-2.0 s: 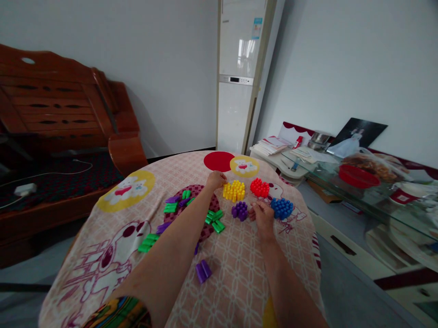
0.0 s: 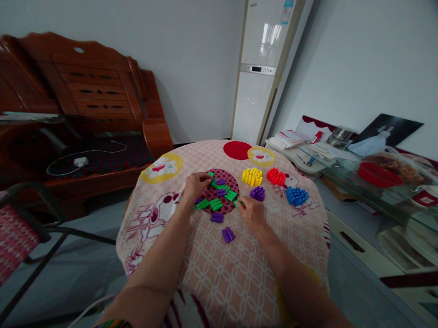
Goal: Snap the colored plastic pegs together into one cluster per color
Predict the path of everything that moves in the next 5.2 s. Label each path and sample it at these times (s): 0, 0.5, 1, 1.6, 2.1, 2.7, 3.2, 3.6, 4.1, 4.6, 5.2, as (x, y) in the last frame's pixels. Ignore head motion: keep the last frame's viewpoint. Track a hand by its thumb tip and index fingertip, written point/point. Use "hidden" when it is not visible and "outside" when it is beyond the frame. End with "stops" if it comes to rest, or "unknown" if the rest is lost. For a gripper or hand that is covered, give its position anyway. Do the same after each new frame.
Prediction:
purple peg piece: hidden (235, 195) (272, 191) (266, 196) hidden hidden hidden hidden hidden hidden hidden
purple peg piece: (220, 193) hidden hidden hidden hidden hidden (245, 196) (262, 197) (259, 198) hidden hidden
purple peg piece: (198, 200) (198, 200) (198, 200) (198, 200) (198, 200) (198, 200) (198, 200) (197, 201) (195, 201) (219, 190) (244, 197)
left hand: (210, 181)/(212, 178) (232, 196)/(232, 194) (231, 189)/(233, 188) (219, 186)/(224, 180) (220, 186)/(221, 181) (225, 184)/(229, 183) (242, 197)/(245, 197) (215, 183)/(218, 182) (198, 198)/(201, 198) (220, 186)/(218, 186) (242, 194)/(238, 198)
right hand: (238, 202)/(237, 205) (242, 198)/(239, 194) (274, 191)/(273, 193) (271, 192)/(270, 200) (271, 191)/(269, 200) (255, 195)/(252, 195) (247, 199)/(244, 200) (265, 196)/(264, 197) (259, 198)/(258, 199) (249, 199)/(247, 198) (249, 200)/(245, 197)

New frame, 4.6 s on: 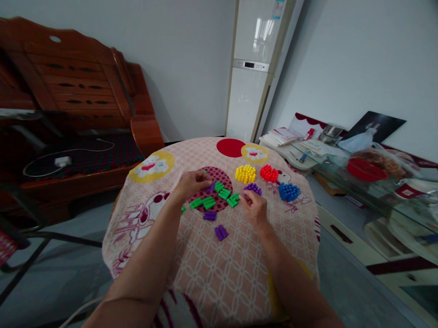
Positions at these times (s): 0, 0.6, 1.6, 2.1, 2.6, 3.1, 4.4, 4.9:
purple peg piece: (209, 188) (235, 195) hidden hidden hidden hidden hidden hidden
purple peg piece: (200, 180) (200, 180) (200, 180) (205, 173) (245, 193) (249, 195) hidden hidden
purple peg piece: (209, 215) (209, 215) (209, 215) (209, 215) (209, 215) (209, 215) (237, 194) (268, 194)
left hand: (212, 184)/(210, 184) (234, 191)/(230, 196) (184, 173)/(185, 169) (205, 176)/(206, 172) (241, 195)/(245, 192) (226, 186)/(230, 182) (237, 191)/(232, 191) (233, 189)/(232, 190)
right hand: (241, 196)/(240, 195) (241, 197)/(237, 194) (264, 195)/(261, 192) (266, 192)/(263, 190) (249, 196)/(247, 193) (248, 195)/(248, 198) (240, 196)/(236, 195) (273, 190)/(271, 191)

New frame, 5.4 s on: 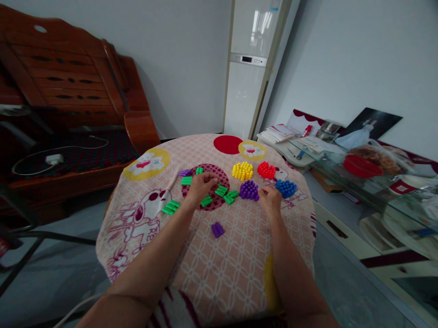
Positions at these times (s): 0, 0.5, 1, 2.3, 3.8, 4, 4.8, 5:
purple peg piece: (185, 172) (185, 172) (187, 171) (251, 195) hidden hidden hidden hidden
purple peg piece: (218, 230) (218, 230) (218, 230) (218, 230) (232, 200) (234, 192) (266, 183) (264, 187)
left hand: (219, 180)/(218, 180) (187, 174)/(188, 167) (188, 171)/(187, 170) (220, 222)/(226, 219) (234, 199)/(232, 198) (233, 192)/(230, 188) (229, 184)/(227, 185) (224, 181)/(222, 183)
right hand: (260, 189)/(260, 196) (265, 186)/(265, 195) (265, 186)/(265, 195) (255, 198)/(253, 197) (249, 192)/(246, 191) (236, 196)/(236, 192) (268, 184)/(266, 184) (266, 185)/(265, 187)

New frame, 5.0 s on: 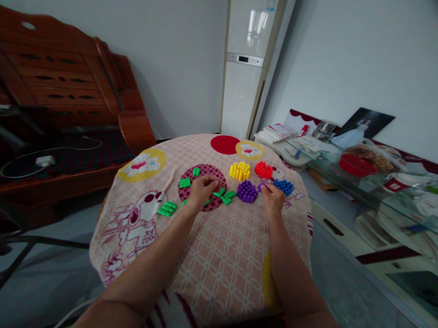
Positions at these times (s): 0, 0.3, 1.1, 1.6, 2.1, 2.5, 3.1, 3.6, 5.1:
green peg piece: (184, 183) (184, 183) hidden hidden (207, 192) (246, 217) (257, 217) stops
green peg piece: (219, 192) (219, 192) (218, 189) (215, 205) (256, 203) (264, 213) (265, 211) (264, 215) (265, 216)
left hand: (221, 182)/(219, 183) (214, 179)/(213, 180) (201, 188)/(201, 181) (201, 184)/(199, 181) (222, 188)/(222, 180) (251, 217)/(253, 211) (259, 219)/(258, 211) (256, 218)/(253, 214) (258, 222)/(258, 217)
right hand: (264, 185)/(262, 187) (259, 186)/(258, 191) (215, 201)/(214, 188) (213, 210)/(214, 206) (257, 207)/(255, 204) (265, 216)/(264, 217) (267, 216)/(266, 214) (271, 214)/(268, 213) (273, 214)/(270, 222)

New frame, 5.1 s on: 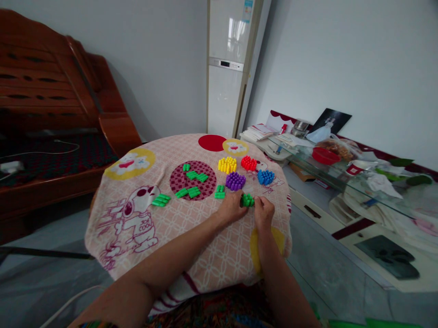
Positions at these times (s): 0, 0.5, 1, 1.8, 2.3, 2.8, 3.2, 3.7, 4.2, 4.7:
green peg piece: (186, 167) (186, 167) (186, 167) (186, 167) (187, 166) (196, 175) (205, 183) (218, 194) (242, 196) (244, 196)
green peg piece: (194, 192) (194, 192) (200, 189) (243, 201) (244, 204) (244, 204) (244, 204) (244, 204) hidden hidden
green peg piece: (202, 178) (202, 178) (202, 178) (202, 178) (202, 178) (206, 190) (204, 200) (199, 197) (193, 194) (193, 194)
small green peg piece: (192, 175) (192, 175) (192, 175) (192, 175) (193, 176) (195, 178) (197, 180) (200, 184) stops
left hand: (245, 206)/(244, 202) (235, 196)/(236, 188) (202, 194)/(201, 189) (249, 209)/(244, 195) (193, 168)/(187, 163) (203, 185)/(205, 185) (203, 197)/(207, 193) (220, 201)/(222, 197) (243, 192)/(243, 198) (238, 191)/(239, 192)

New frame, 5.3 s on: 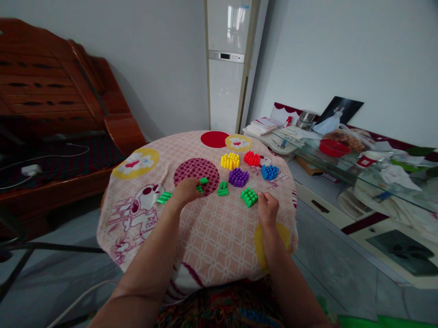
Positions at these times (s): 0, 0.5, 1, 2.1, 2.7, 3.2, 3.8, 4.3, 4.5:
green peg piece: (164, 197) (164, 197) (164, 197) (238, 197) (242, 203) stops
green peg piece: (199, 189) (242, 195) (244, 199) hidden hidden hidden hidden hidden hidden
small green peg piece: (223, 185) (223, 185) (223, 185) (223, 185) (223, 184) (223, 183) (237, 192) stops
left hand: (200, 192)/(201, 189) (244, 202)/(243, 192) (214, 190)/(214, 183) (241, 203)/(237, 196) (228, 184)/(225, 179) (223, 185)/(224, 181) (238, 192)/(242, 192) (221, 178)/(222, 172) (209, 180)/(209, 176)

